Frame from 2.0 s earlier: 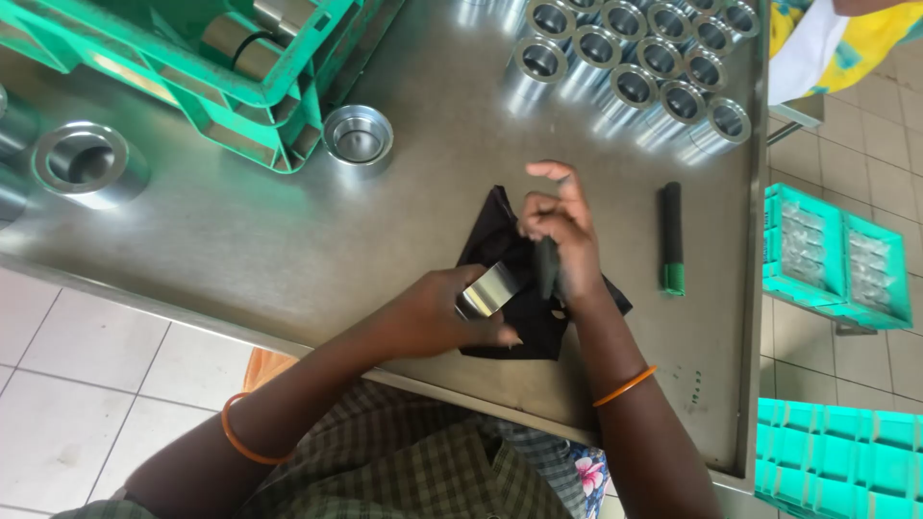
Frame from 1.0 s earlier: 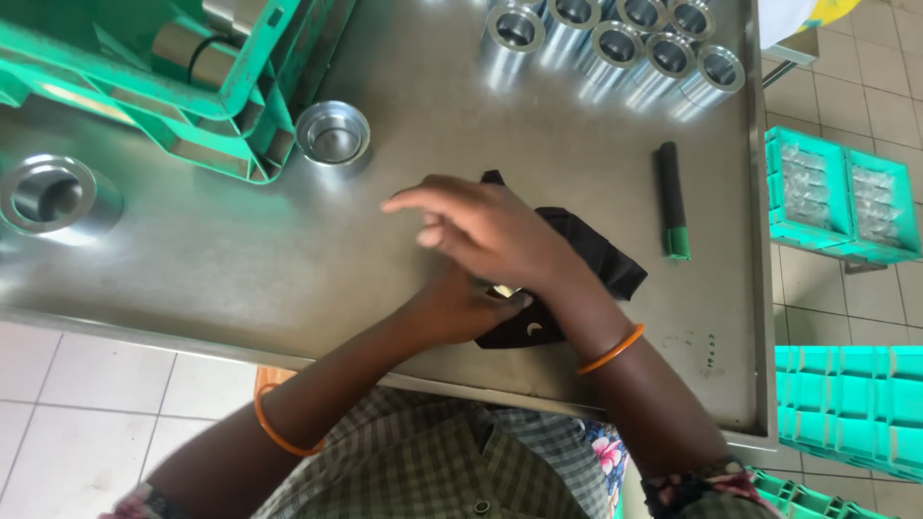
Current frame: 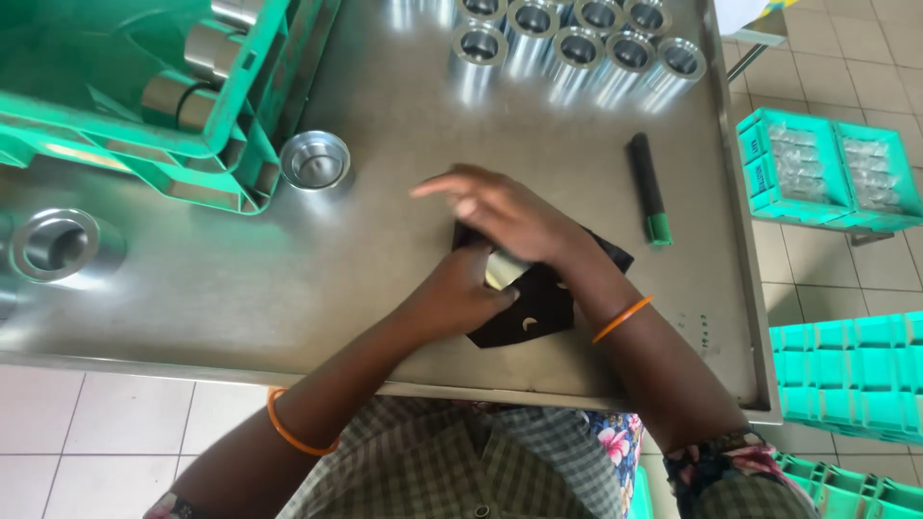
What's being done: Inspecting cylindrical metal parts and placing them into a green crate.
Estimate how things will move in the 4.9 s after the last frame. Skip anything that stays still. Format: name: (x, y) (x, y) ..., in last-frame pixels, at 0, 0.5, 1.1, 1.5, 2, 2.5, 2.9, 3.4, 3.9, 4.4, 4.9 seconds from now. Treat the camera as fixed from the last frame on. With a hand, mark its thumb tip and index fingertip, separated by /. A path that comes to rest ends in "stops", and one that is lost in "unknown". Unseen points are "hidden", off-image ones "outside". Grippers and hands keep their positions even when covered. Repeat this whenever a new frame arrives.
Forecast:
shiny steel ring: (503, 270) (502, 281) (503, 299) (506, 265) (507, 227) (510, 223) (502, 217) (421, 199) (355, 225) (338, 261) (343, 183)
left hand: (512, 297)/(509, 255) (517, 301)/(518, 267) (505, 310)/(490, 251) (507, 298)/(494, 260) (486, 282)/(494, 253) (478, 278)/(482, 243) (483, 282)/(478, 242) (366, 180)/(404, 190) (320, 181)/(397, 168) (354, 185)/(396, 161) (393, 195)/(374, 155)
right hand: (452, 214)/(422, 193) (478, 203)/(445, 204) (421, 263)/(399, 230) (466, 187)/(459, 160) (482, 237)/(443, 188) (492, 211)/(465, 173) (474, 217)/(456, 171) (450, 211)/(436, 191) (424, 280)/(406, 255) (372, 335)/(350, 283) (451, 244)/(447, 225)

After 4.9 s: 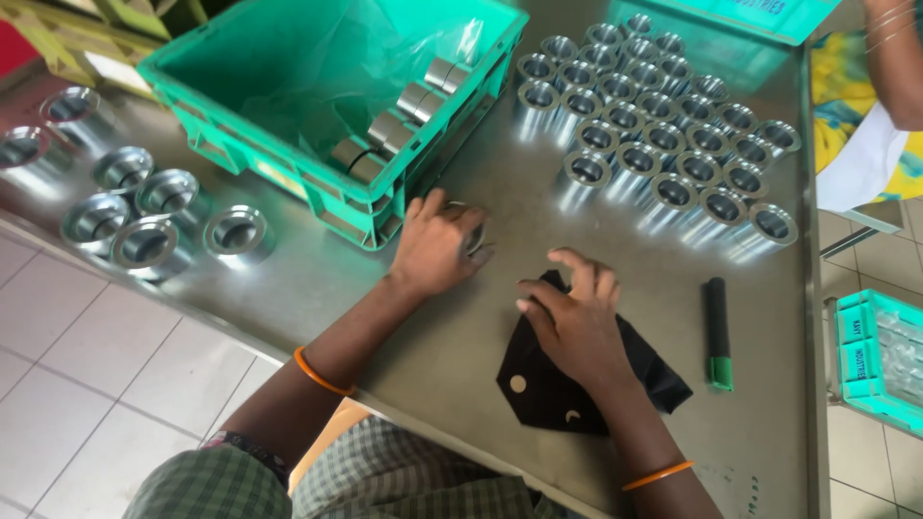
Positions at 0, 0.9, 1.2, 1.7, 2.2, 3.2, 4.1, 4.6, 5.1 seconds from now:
shiny steel ring: (464, 231) (509, 246) (512, 88) (498, 42) (495, 38) (483, 24) stops
shiny steel ring: (447, 222) (472, 243) (490, 74) (480, 35) (476, 30) (465, 17) stops
shiny steel ring: (584, 174) (584, 174) (584, 174) (584, 174) (584, 174) (555, 181) (591, 254) (588, 258) (577, 260)
left hand: (487, 253)/(483, 217) (499, 229)/(475, 188) (530, 70)/(510, 17) (518, 22)/(507, 15) (487, 68)/(482, 28) (561, 202)/(552, 184) (572, 303)/(581, 279) (575, 313)/(581, 276) (570, 309)/(584, 259)
right hand: (524, 307)/(525, 291) (514, 328)/(509, 298) (514, 328)/(509, 299) (500, 344)/(504, 320) (507, 319)/(508, 295) (511, 276)/(513, 265) (601, 267)/(599, 228) (576, 279)/(576, 247) (574, 281)/(555, 318)

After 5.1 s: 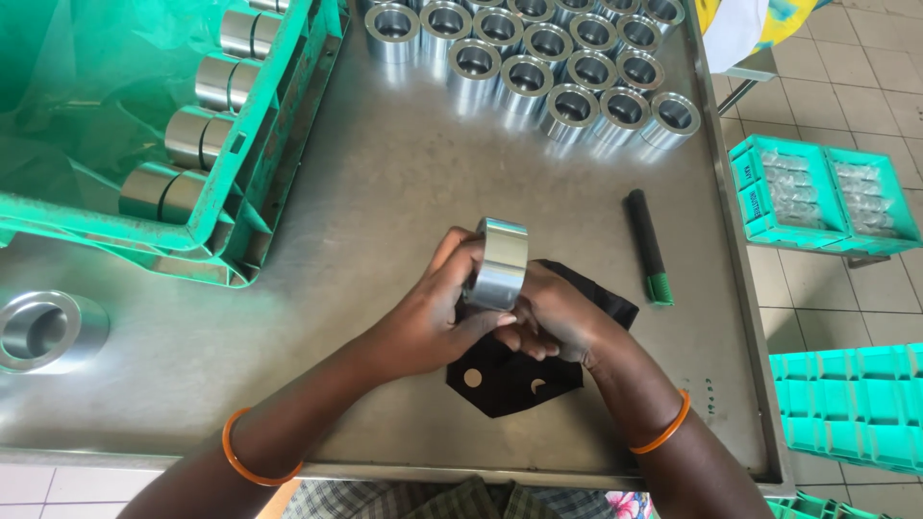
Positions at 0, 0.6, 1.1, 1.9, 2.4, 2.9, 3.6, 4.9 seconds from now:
shiny steel ring: (498, 264) (470, 267) (497, 298) (516, 311) (527, 319) (521, 318) (521, 312) (517, 311)
left hand: (507, 318)/(505, 258) (497, 306)/(483, 268) (512, 336)/(509, 300) (524, 366)/(519, 336) (526, 355)/(529, 324) (522, 350)/(536, 316) (515, 347)/(528, 311) (513, 344)/(530, 288)
right hand: (504, 269)/(496, 314) (490, 316)/(490, 264) (581, 229)/(573, 221) (461, 304)/(452, 270) (514, 242)/(480, 234) (515, 246)/(482, 240) (517, 235)/(481, 229) (483, 228)/(455, 223)

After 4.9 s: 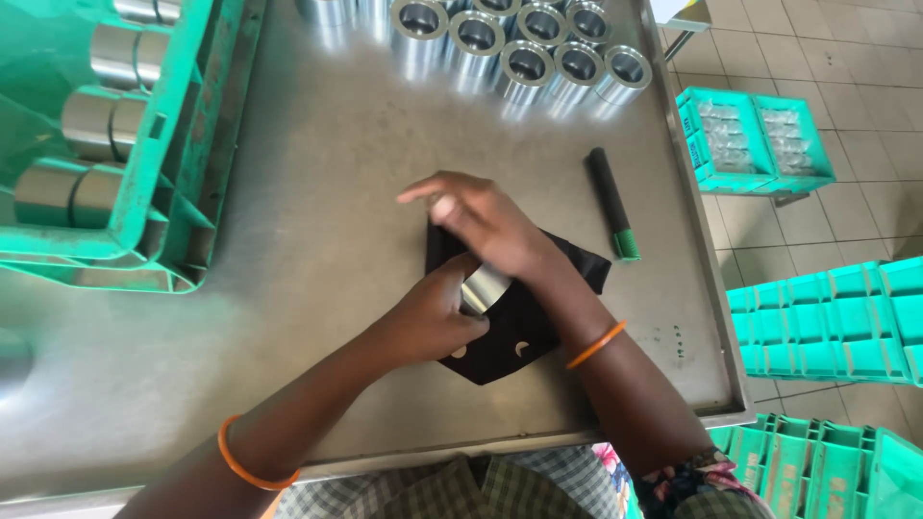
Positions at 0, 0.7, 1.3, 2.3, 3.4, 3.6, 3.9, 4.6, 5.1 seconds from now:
shiny steel ring: (483, 288) (498, 277) (481, 297) (467, 204) (454, 212) (432, 189) (403, 184) (381, 228) (345, 188)
left hand: (482, 321)/(493, 259) (493, 314)/(495, 259) (488, 315)/(496, 281) (472, 265)/(481, 235) (461, 250)/(460, 227) (383, 168)/(423, 173) (345, 152)/(402, 155) (358, 166)/(408, 140) (382, 207)/(348, 120)
right hand: (437, 204)/(406, 199) (483, 186)/(447, 198) (426, 260)/(409, 224) (478, 204)/(460, 192) (487, 201)/(456, 148) (446, 201)/(437, 165) (429, 221)/(439, 148) (362, 326)/(338, 266) (519, 121)/(526, 83)

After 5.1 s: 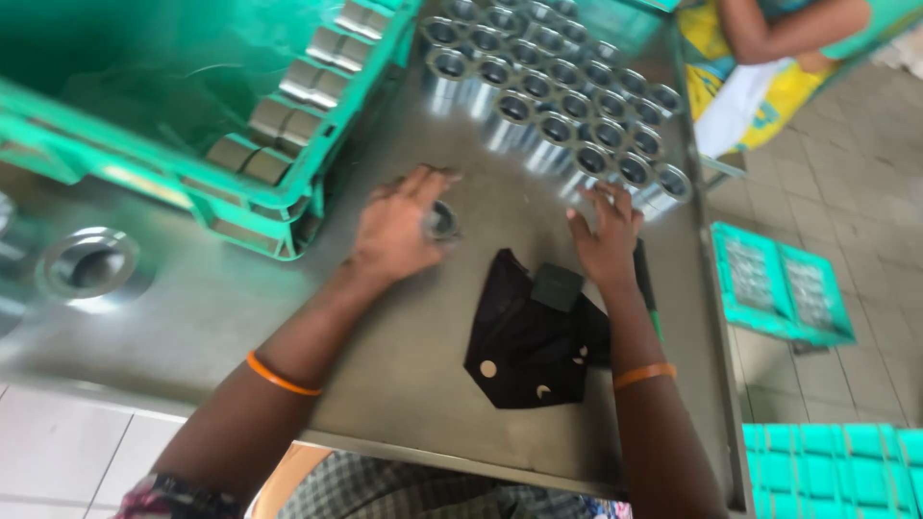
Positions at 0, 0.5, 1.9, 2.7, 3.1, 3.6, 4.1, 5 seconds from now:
shiny steel ring: (437, 222) (389, 198) stops
shiny steel ring: (590, 163) (557, 215) (538, 280) (530, 287) (540, 303) (537, 332) stops
small dark abrasive pad: (557, 287) (557, 287) (557, 287) hidden hidden (572, 313) (533, 298) (540, 282)
left hand: (454, 246)/(455, 175) (463, 228)/(444, 177) (529, 330)/(532, 298) (520, 340)/(524, 312) (530, 353)/(534, 324) (545, 366)/(535, 341) (546, 367)/(546, 346) (546, 364)/(536, 340)
right hand: (570, 216)/(582, 190) (554, 227)/(563, 210) (515, 289)/(513, 254) (557, 271)/(531, 251) (524, 267)/(532, 247) (578, 257)/(552, 221) (531, 254)/(480, 231) (554, 249)/(493, 232)

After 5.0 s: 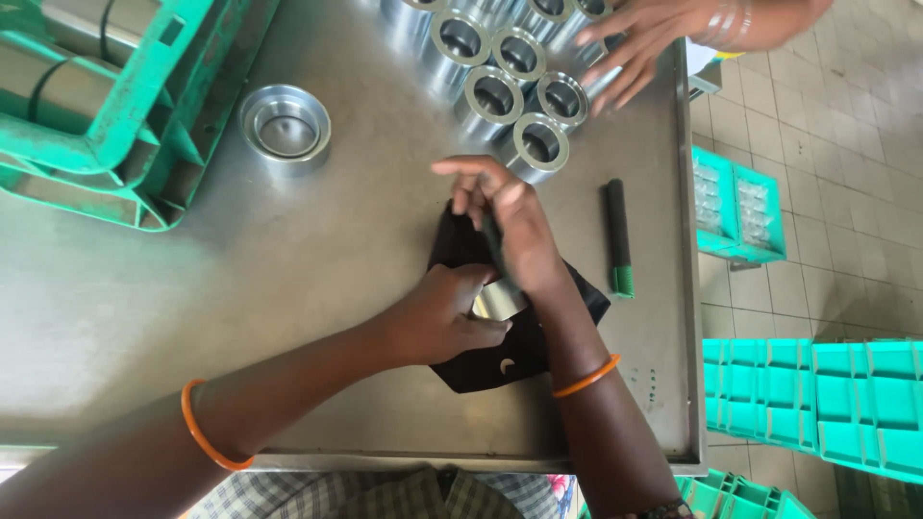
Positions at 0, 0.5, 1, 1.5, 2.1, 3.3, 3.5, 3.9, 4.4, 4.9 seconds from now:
shiny steel ring: (498, 300) (499, 304) (495, 303) (485, 290) (490, 244) (445, 210) (451, 208) (429, 248) (397, 223) (306, 219)
shiny steel ring: (537, 147) (537, 147) (537, 147) (537, 147) (537, 147) (537, 147) (537, 147) (537, 147) (556, 161) (507, 219)
small dark abrasive pad: (495, 242) (501, 246) (495, 242) hidden hidden (558, 253) (558, 253) hidden hidden hidden
left hand: (505, 329)/(494, 299) (506, 336)/(496, 312) (502, 336)/(492, 308) (492, 325)/(487, 298) (477, 302)/(490, 267) (388, 181)/(432, 203) (382, 178)/(450, 189) (389, 178)/(464, 197) (432, 242)/(423, 145) (453, 209)/(453, 206)
right hand: (512, 206)/(433, 174) (532, 184)/(451, 175) (527, 173)/(449, 179) (485, 193)/(481, 182) (472, 244)/(470, 194) (478, 230)/(460, 203) (459, 254)/(482, 181) (460, 269)/(448, 226) (527, 193)/(550, 159) (514, 228)/(527, 180)

